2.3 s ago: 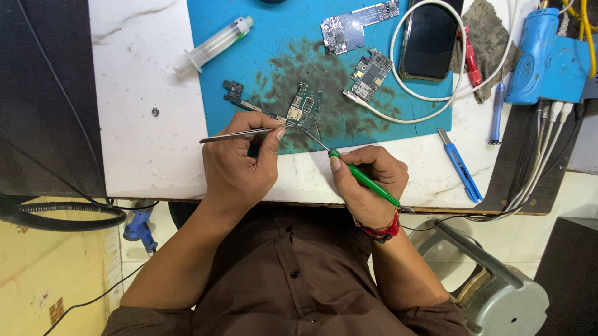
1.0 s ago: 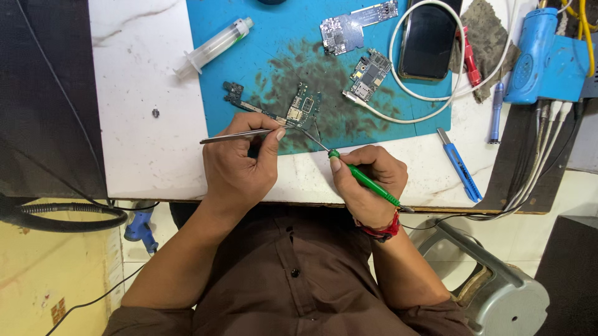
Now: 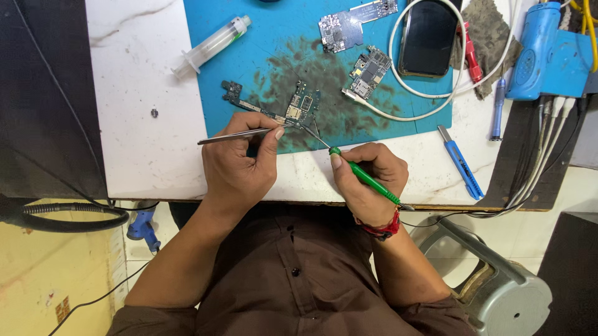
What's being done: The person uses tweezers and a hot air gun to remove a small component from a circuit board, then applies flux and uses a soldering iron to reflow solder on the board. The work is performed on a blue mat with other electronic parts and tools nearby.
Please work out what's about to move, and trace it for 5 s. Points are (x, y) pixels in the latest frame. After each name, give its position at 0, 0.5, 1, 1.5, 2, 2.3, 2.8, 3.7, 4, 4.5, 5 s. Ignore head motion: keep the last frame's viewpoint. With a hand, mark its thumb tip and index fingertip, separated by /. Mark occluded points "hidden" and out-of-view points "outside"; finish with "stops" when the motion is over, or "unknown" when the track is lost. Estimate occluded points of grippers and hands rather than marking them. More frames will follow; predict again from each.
metal tweezers: (243, 134) (243, 135) (233, 134) (244, 138) (253, 159) (253, 165) (263, 159) (276, 153) stops
green soldering iron: (356, 171) (356, 171) (363, 164) (366, 158) (362, 180) (363, 172) (363, 168) (357, 165) stops
left hand: (279, 128)/(271, 125) (279, 129)/(273, 126) (276, 124)/(265, 119) (272, 116)/(260, 111) (274, 131)/(263, 127) (275, 139)/(263, 135) (288, 142)/(285, 139) (295, 134)/(292, 129) stops
right hand: (337, 157)/(346, 158) (337, 156)/(346, 158) (348, 155)/(355, 151) (353, 154)/(358, 143) (345, 163)/(339, 163) (348, 156)/(341, 153) (348, 155)/(351, 151) (342, 154)/(352, 150) stops

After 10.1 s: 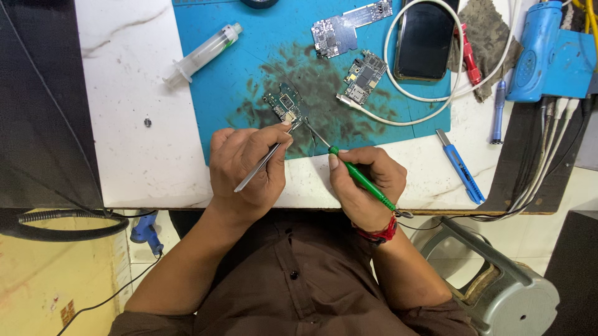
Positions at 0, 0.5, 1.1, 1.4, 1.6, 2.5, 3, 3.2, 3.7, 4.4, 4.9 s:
metal tweezers: (266, 158) (266, 159) (266, 159) (265, 157) (254, 155) (253, 153) (253, 153) (253, 153) (253, 154) (211, 183) hidden
left hand: (288, 139)/(282, 135) (288, 139)/(283, 134) (289, 140)/(283, 135) (288, 139)/(282, 135) (285, 138)/(278, 135) (281, 138)/(274, 135) (281, 137)/(275, 136) (281, 137)/(275, 135) (281, 137)/(274, 135) (256, 171)/(247, 165) outside

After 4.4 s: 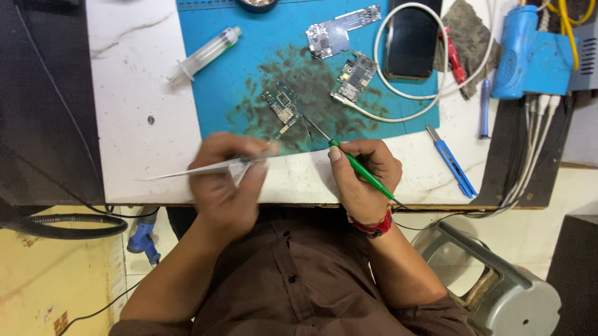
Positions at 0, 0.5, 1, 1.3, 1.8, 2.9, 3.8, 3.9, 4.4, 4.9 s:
metal tweezers: (215, 168) hidden hidden hidden (221, 134) (237, 133) stops
green soldering iron: (352, 161) (351, 160) (349, 161) (350, 158) (343, 164) stops
left hand: (258, 158)/(250, 151) outside outside (227, 294)/(226, 282) (262, 124)/(260, 115) (275, 122)/(271, 117) stops
right hand: (336, 147)/(344, 144) (336, 150)/(343, 146) (334, 151)/(341, 147) (335, 148)/(342, 145) (326, 151)/(334, 147) (322, 156)/(330, 154) stops

